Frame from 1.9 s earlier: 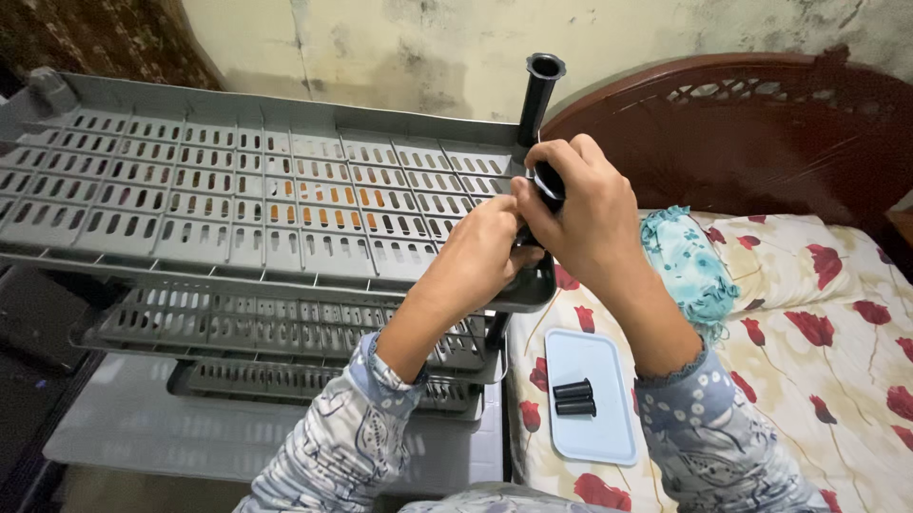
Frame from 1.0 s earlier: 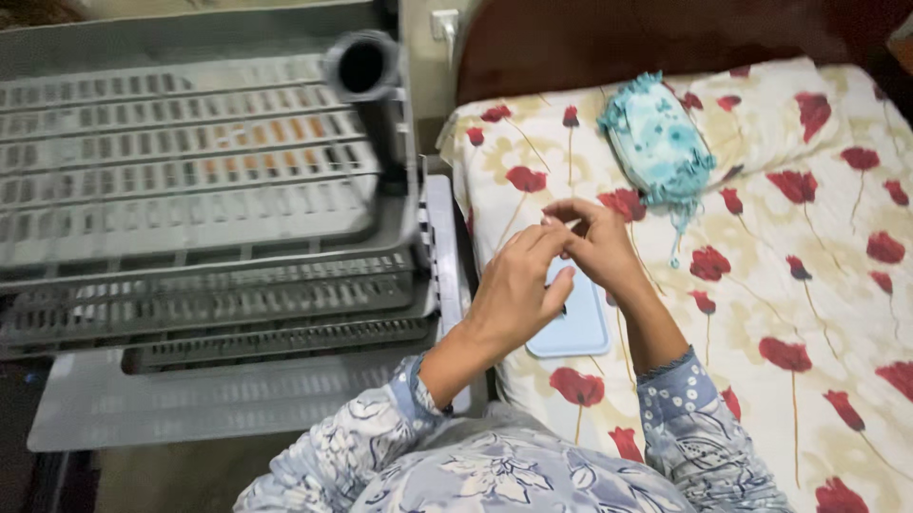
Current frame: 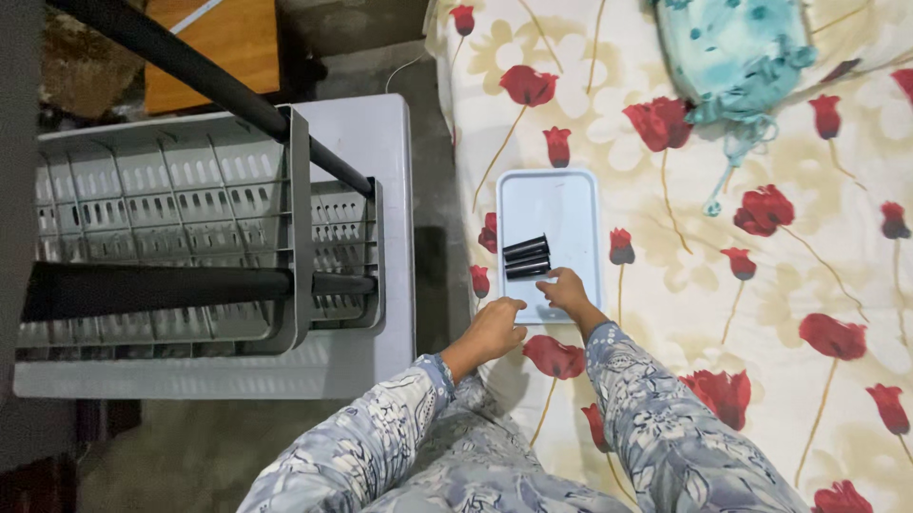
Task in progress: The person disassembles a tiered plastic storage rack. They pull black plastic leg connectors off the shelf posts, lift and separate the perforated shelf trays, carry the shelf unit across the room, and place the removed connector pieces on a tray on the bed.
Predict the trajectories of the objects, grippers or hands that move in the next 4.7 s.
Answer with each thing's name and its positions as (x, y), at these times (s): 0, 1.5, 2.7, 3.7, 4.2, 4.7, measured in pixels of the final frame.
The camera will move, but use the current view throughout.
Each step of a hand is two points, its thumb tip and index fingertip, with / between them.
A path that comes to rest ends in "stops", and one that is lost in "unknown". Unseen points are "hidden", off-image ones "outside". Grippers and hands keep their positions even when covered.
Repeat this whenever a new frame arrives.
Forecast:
black plastic leg connector: (528, 266) (413, 356) outside outside outside outside
left hand: (521, 330)/(521, 305) (342, 473)/(296, 436) outside outside outside outside
right hand: (536, 283)/(547, 274) (316, 508)/(311, 473) outside unknown

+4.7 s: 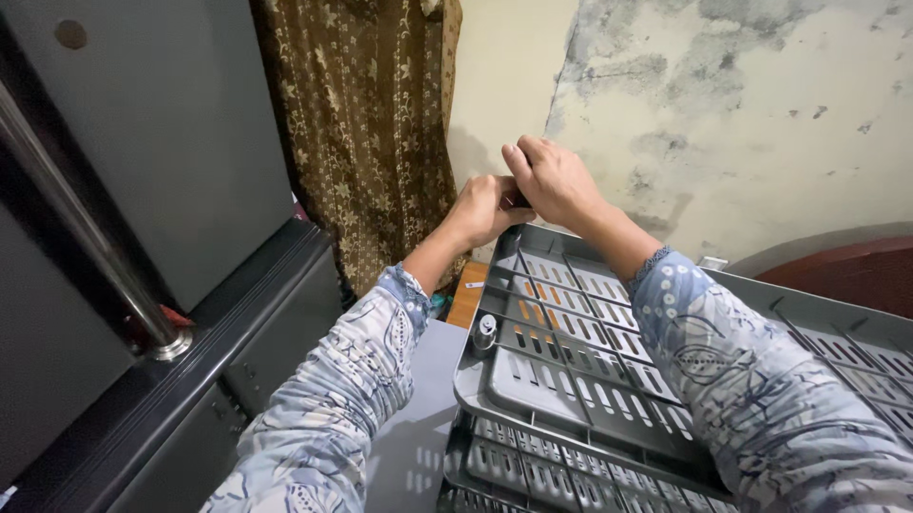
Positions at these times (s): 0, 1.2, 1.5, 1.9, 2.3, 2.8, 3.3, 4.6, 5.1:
black plastic leg connector: (518, 200) (537, 200) (547, 190) stops
left hand: (527, 216)/(522, 200) (544, 224)/(534, 191) (547, 228)/(532, 208) (680, 358)/(667, 308) outside outside outside outside outside
right hand: (506, 161)/(513, 160) (518, 160)/(532, 138) (556, 209)/(585, 163) (669, 380)/(673, 309) outside outside outside outside outside

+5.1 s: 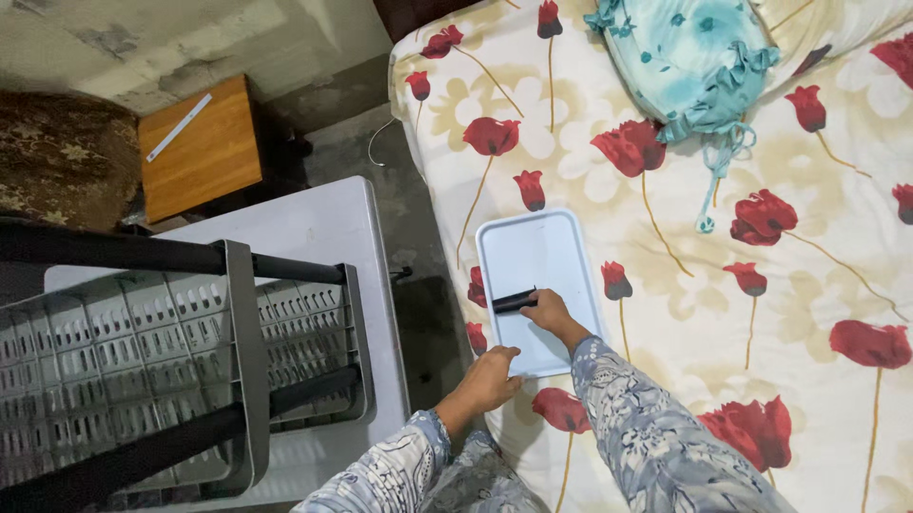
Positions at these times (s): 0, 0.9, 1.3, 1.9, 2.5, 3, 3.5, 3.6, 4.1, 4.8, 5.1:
black plastic leg connector: (515, 301) (475, 418) outside outside outside outside outside outside outside outside outside
left hand: (519, 381)/(516, 350) (480, 433)/(468, 402) outside outside outside outside outside outside outside outside outside
right hand: (519, 310)/(529, 296) (470, 422)/(471, 402) outside outside outside outside outside outside outside outside outside

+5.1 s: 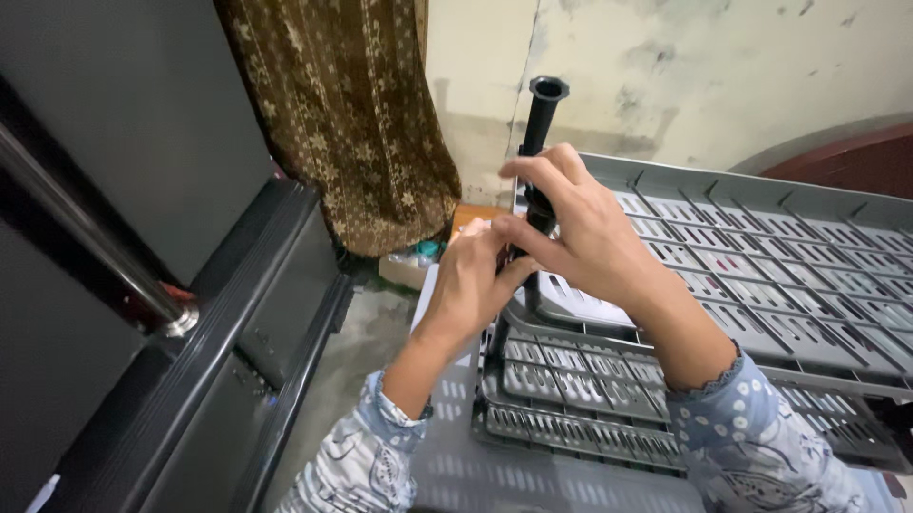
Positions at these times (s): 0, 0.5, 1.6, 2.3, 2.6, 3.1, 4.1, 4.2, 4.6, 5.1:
gray tiered plastic rack: (699, 306) (699, 306) (699, 306) (699, 306) (693, 337) (706, 351) (714, 332) (727, 323) (817, 304) (844, 308)
black plastic leg connector: (539, 117) (539, 117) (539, 117) (539, 117) (539, 117) (539, 117) (546, 146) (522, 158) (506, 222) (524, 320)
black plastic leg connector: (531, 225) (536, 223) (637, 307) (637, 307) (637, 307) (637, 307) (645, 279) (622, 299) (631, 390) (634, 459)
left hand: (541, 257)/(524, 220) (551, 270)/(529, 262) outside outside outside outside outside outside outside outside/(873, 319)
right hand: (503, 226)/(509, 171) (645, 264)/(652, 241) outside outside/(796, 512) (826, 505)/(804, 488) (805, 474)/(787, 467) (880, 511)/(867, 463) (868, 442)/(843, 424) outside outside

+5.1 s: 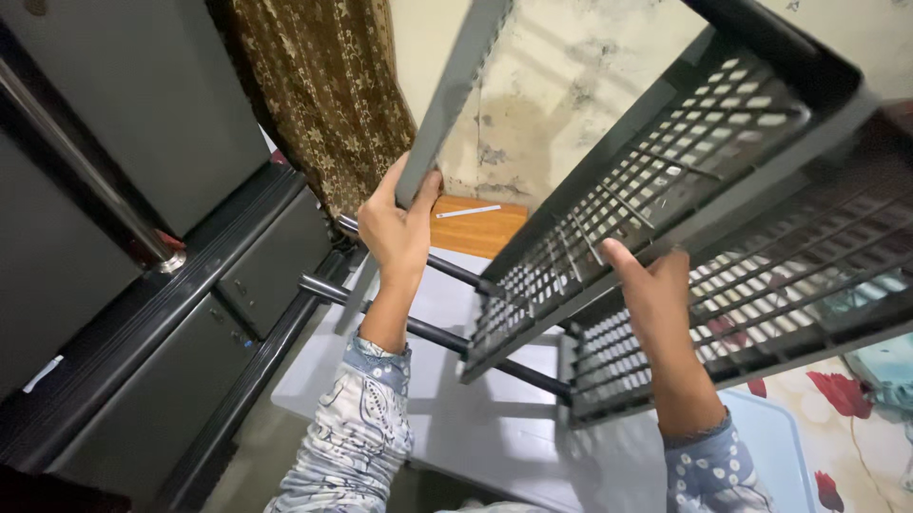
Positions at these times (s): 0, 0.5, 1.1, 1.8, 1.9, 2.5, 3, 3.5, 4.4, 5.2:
gray tiered plastic rack: (613, 228) (576, 201) (511, 204) (519, 235) (518, 240) (526, 245) (524, 227) (532, 211) (544, 259) (544, 259)
black plastic leg connector: (458, 70) (247, 63) hidden hidden hidden hidden hidden hidden hidden hidden
left hand: (436, 173)/(411, 152) (402, 232)/(398, 225) (408, 299)/(416, 290) (441, 337)/(461, 331) (470, 351)/(461, 331) (463, 359)/(469, 345) (487, 375)/(478, 355) (467, 337)/(478, 332) (505, 379)/(509, 366) (522, 437)/(535, 452)
right hand: (610, 245)/(609, 242) (557, 199)/(572, 195) (464, 201)/(465, 193) (411, 261)/(412, 233) (404, 273)/(411, 242) (400, 300)/(404, 269) (402, 301)/(403, 267) (426, 292)/(433, 265) (546, 428)/(550, 392) (575, 506)/(578, 470)

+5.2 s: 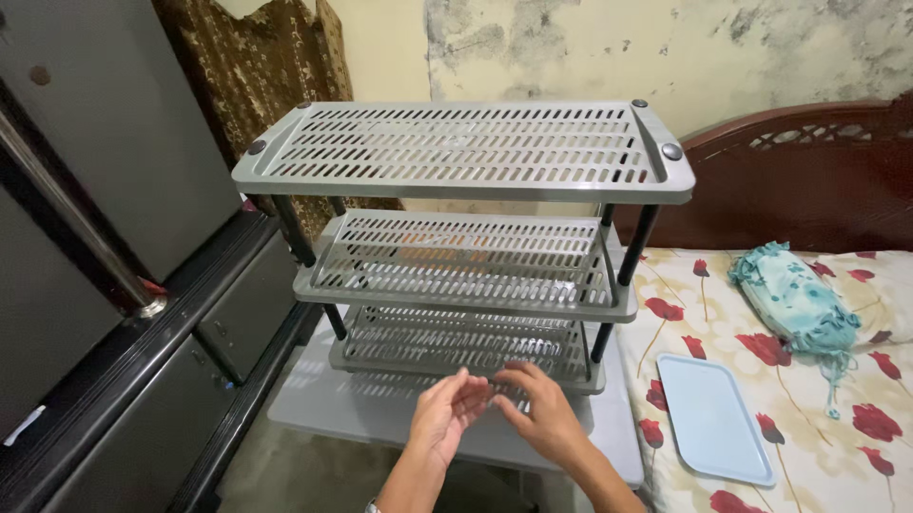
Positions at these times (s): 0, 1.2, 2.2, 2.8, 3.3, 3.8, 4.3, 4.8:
gray tiered plastic rack: (464, 242) (465, 235) (459, 228) (376, 251) (294, 307) (178, 386) (58, 497) outside
left hand: (459, 372)/(471, 382) (338, 188)/(356, 182) (333, 176)/(323, 147) (239, 244)/(202, 205) (141, 348)/(79, 318) outside outside outside
right hand: (497, 401)/(498, 378) (546, 179)/(537, 167) (552, 154)/(544, 134) (469, 163)/(453, 145) (376, 203)/(354, 184) (268, 273)/(238, 256) (175, 385)/(148, 373) (154, 509)/(133, 497)

